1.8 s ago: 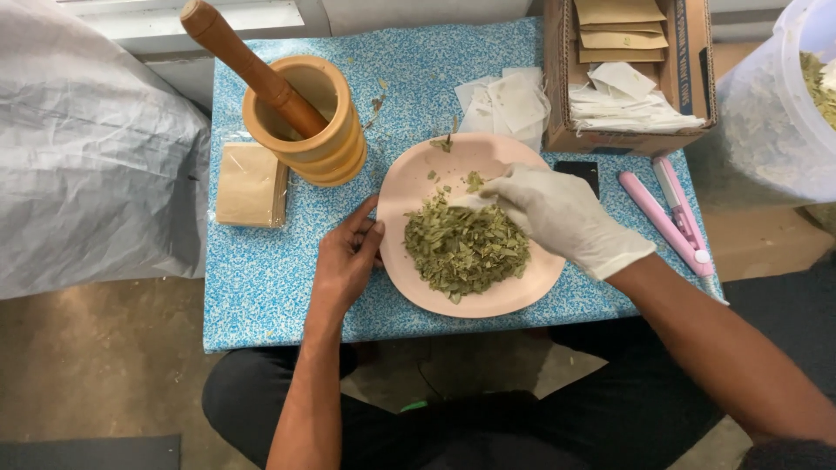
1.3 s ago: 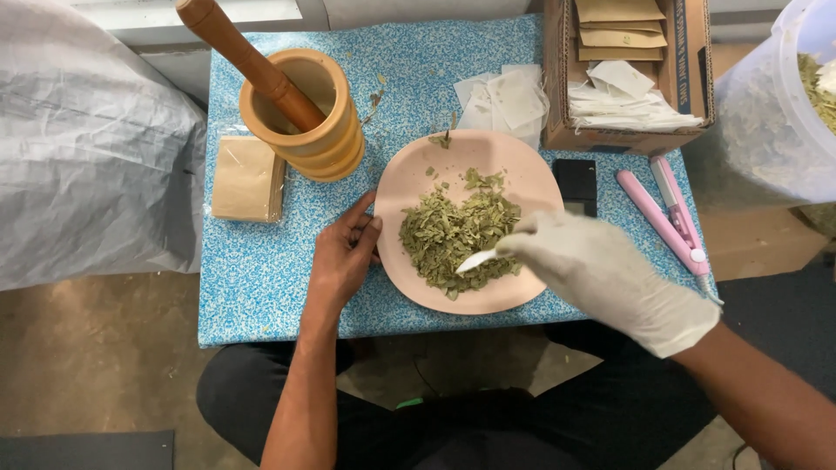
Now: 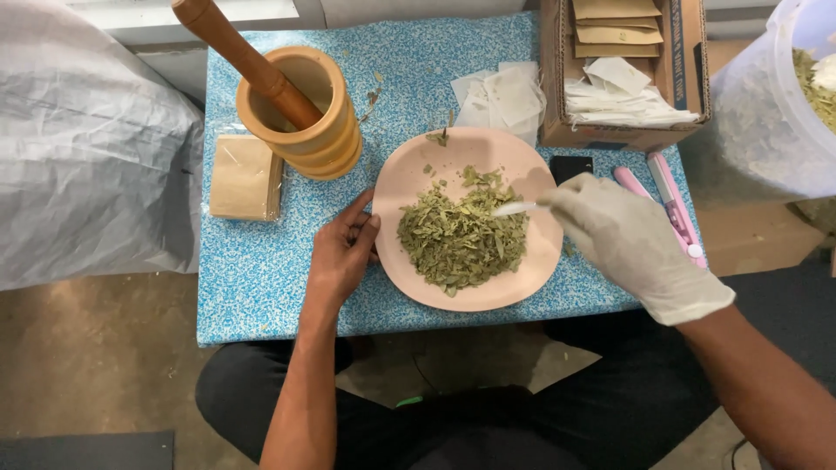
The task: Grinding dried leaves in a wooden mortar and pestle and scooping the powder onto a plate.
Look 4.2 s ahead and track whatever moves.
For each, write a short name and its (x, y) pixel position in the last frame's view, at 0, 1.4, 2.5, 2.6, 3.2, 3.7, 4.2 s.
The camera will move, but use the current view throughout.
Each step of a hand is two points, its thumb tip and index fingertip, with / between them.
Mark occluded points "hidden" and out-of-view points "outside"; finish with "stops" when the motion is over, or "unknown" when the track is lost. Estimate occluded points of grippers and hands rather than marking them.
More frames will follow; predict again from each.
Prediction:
white plastic spoon: (520, 208) hidden (518, 204) (518, 204) (518, 204) (518, 201) (458, 191)
right hand: (555, 214)/(545, 207) (461, 208)/(454, 200) (447, 135)/(452, 128) (446, 129)/(454, 128) (521, 166)/(527, 164) (535, 211)/(540, 198) (476, 200)/(468, 185)

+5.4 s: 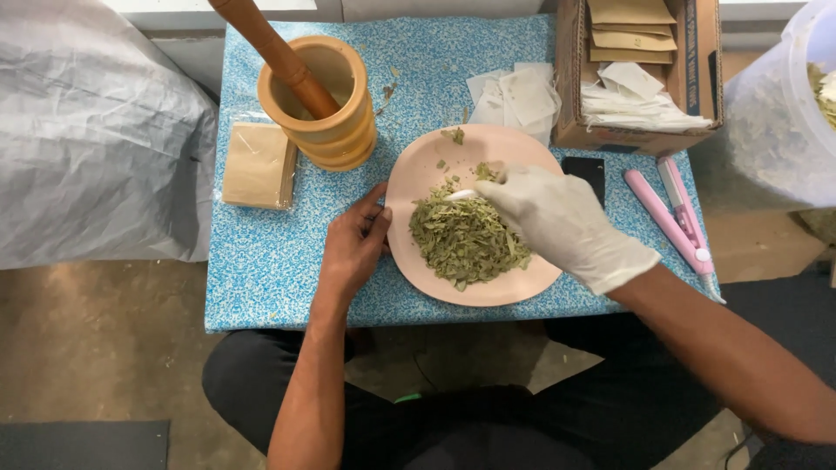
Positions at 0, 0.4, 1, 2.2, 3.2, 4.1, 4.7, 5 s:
white plastic spoon: (468, 195) (484, 225) (459, 222) (561, 202) (541, 226) (501, 255) (506, 217) (519, 223)
right hand: (498, 192)/(482, 188) (525, 212)/(499, 215) (501, 208)/(470, 216) (578, 206)/(567, 195) (564, 228)/(573, 229) (515, 256)/(507, 247) (523, 217)/(508, 216) (537, 219)/(528, 217)

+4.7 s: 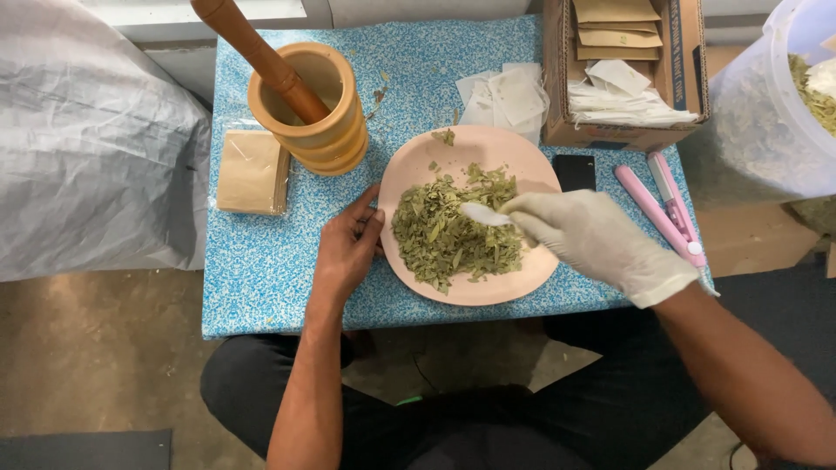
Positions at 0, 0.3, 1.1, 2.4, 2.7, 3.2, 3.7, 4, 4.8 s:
white plastic spoon: (494, 217) (508, 222) (527, 216) (478, 288) (453, 293) (488, 248) (435, 265) (446, 248) (490, 265)
right hand: (510, 216)/(496, 215) (525, 218)/(517, 216) (547, 214)/(543, 212) (496, 281)/(481, 276) (473, 289)/(461, 287) (508, 250)/(499, 241) (455, 259)/(442, 256) (463, 246)/(453, 243) (516, 263)/(501, 254)

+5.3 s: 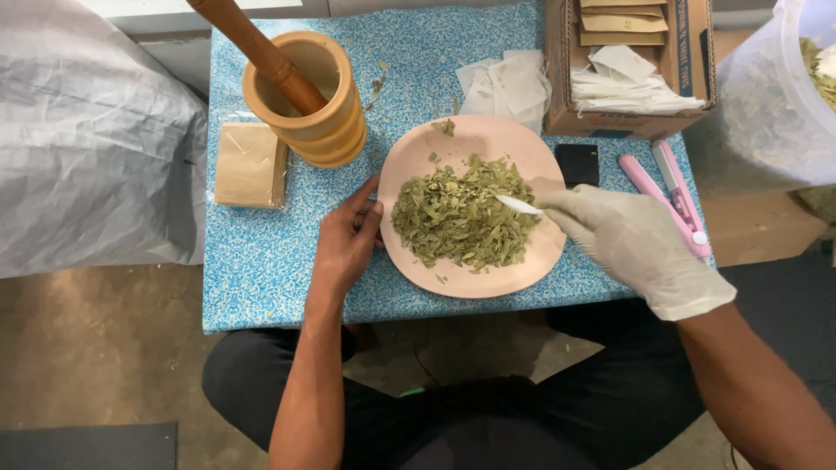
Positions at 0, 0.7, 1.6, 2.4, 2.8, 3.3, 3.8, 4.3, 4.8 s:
white plastic spoon: (525, 208) (529, 214) (530, 201) (511, 167) (520, 171) (511, 187) stops
right hand: (553, 215)/(537, 198) (539, 218)/(549, 215) (543, 206)/(546, 201) (539, 171)/(528, 155) (542, 177)/(544, 167) (524, 201)/(528, 190) (474, 205)/(473, 200) (484, 199)/(490, 193) (464, 130)/(474, 126)

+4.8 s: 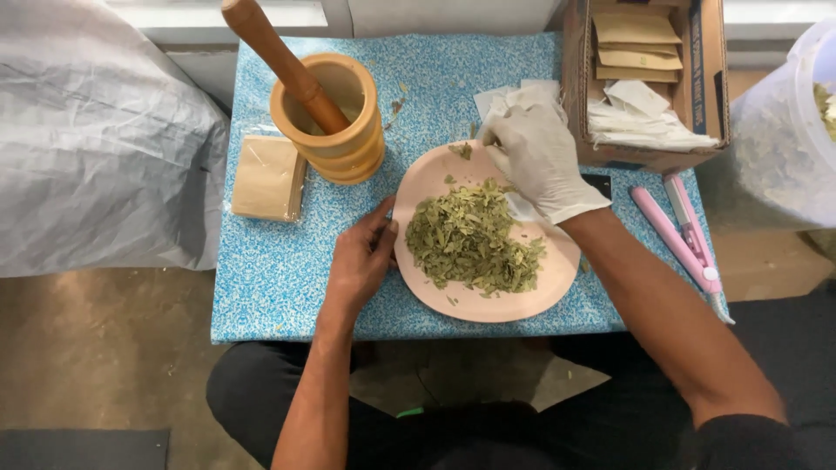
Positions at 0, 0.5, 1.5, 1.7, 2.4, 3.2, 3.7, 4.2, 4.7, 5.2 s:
white plastic spoon: (525, 211) (525, 211) (535, 209) (531, 186) (536, 221) (538, 205) (522, 251) (484, 241) (538, 222) (546, 234)
right hand: (483, 153)/(493, 150) (475, 153)/(483, 150) (550, 220)/(566, 215) (550, 194)/(561, 188) (553, 223)/(568, 221) (557, 211)/(558, 213) (552, 253)/(538, 256) (514, 231)/(492, 230) (566, 219)/(543, 211) (571, 235)/(555, 236)

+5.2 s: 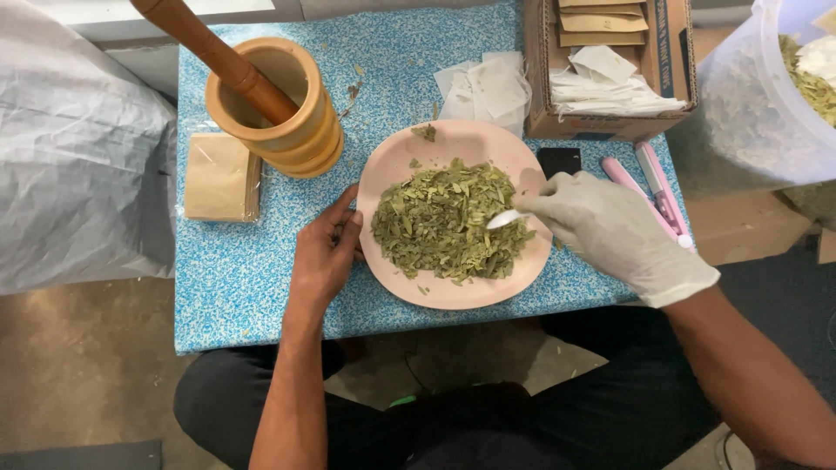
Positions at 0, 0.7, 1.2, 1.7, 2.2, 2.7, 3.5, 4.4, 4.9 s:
white plastic spoon: (511, 217) (422, 189) (481, 211) (423, 218) (471, 159) (437, 183) (496, 220) (448, 198) (524, 178)
right hand: (538, 216)/(524, 218) (452, 177)/(441, 182) (516, 200)/(501, 205) (444, 197)/(435, 209) (492, 161)/(487, 152) (452, 174)/(436, 175) (522, 214)/(504, 208) (474, 189)/(464, 194) (549, 188)/(534, 167)

